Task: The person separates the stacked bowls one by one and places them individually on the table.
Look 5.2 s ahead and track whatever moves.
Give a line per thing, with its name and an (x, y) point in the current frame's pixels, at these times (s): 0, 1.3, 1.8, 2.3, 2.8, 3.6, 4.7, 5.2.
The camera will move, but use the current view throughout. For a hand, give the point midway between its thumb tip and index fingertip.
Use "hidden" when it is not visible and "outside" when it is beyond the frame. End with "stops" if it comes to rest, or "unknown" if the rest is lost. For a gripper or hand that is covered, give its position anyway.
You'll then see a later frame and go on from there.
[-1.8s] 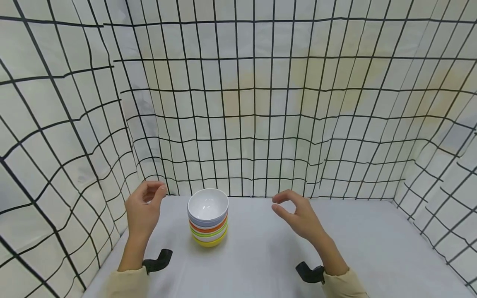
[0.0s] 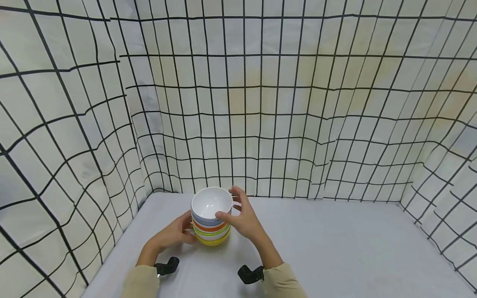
off-white bowl: (212, 204) (212, 204) (211, 204) (212, 203) (215, 200) (236, 188) (286, 195) (298, 194)
right hand: (215, 198) (207, 202) (206, 202) (206, 202) (208, 198) (231, 187) (278, 194) (290, 193)

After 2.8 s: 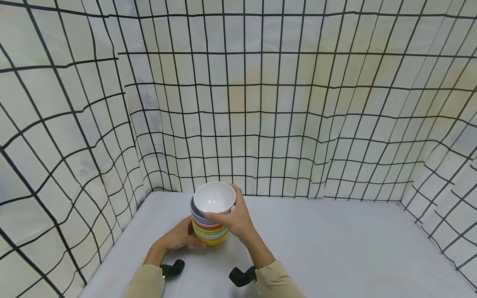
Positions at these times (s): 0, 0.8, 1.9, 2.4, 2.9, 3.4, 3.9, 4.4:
off-white bowl: (215, 199) (236, 187) (286, 194) (298, 193) (314, 193) (324, 194) (332, 197) (338, 204)
right hand: (208, 197) (230, 186) (278, 193) (290, 192) (307, 192) (316, 193) (324, 197) (329, 204)

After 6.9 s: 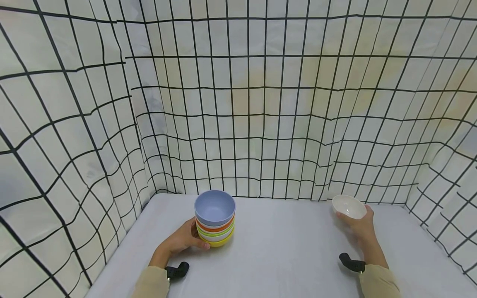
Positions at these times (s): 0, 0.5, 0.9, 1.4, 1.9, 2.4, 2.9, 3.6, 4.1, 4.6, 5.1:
blue bowl: (215, 208) (215, 208) (215, 208) (215, 208) (215, 208) (215, 208) (215, 208) (215, 207) (215, 207) (217, 203) (230, 192)
right hand: (342, 208) (348, 203) (341, 187) (297, 184) (252, 198) (220, 206) (210, 206) (208, 206) (209, 205) (212, 201) (224, 192)

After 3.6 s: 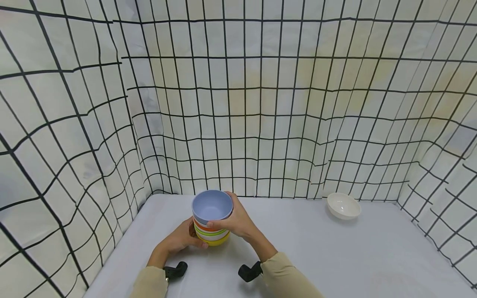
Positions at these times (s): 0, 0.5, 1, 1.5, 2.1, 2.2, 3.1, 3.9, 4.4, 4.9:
blue bowl: (212, 207) (213, 207) (215, 203) (227, 192) (256, 189) (261, 189) (296, 199) (303, 204) stops
right hand: (205, 205) (206, 204) (209, 200) (221, 192) (248, 189) (253, 190) (288, 199) (297, 204) unknown

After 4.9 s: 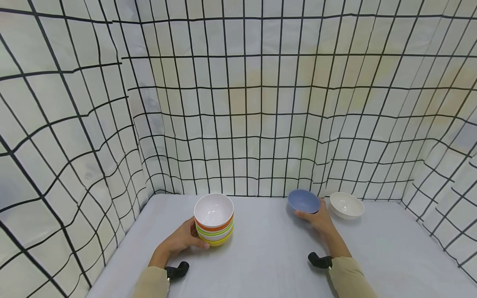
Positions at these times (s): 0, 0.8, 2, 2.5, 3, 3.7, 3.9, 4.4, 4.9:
right hand: (297, 204) (297, 204) (300, 200) (293, 190) (264, 195) (223, 209) (216, 210) (209, 210) (207, 209)

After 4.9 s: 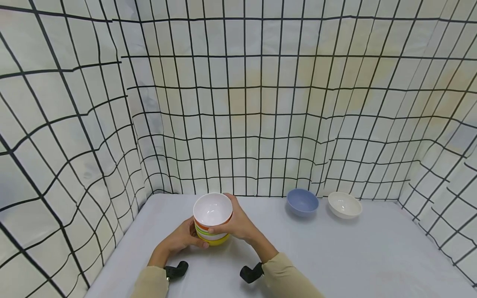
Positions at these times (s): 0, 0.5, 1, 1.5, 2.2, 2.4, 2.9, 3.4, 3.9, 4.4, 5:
white bowl: (212, 210) (213, 210) (213, 209) (215, 205) (229, 195) (235, 192) (244, 191) (252, 191) (257, 195) (260, 199) (262, 204)
right hand: (207, 209) (207, 209) (207, 208) (208, 204) (222, 195) (227, 193) (235, 191) (244, 192) (248, 195) (251, 199) (253, 204)

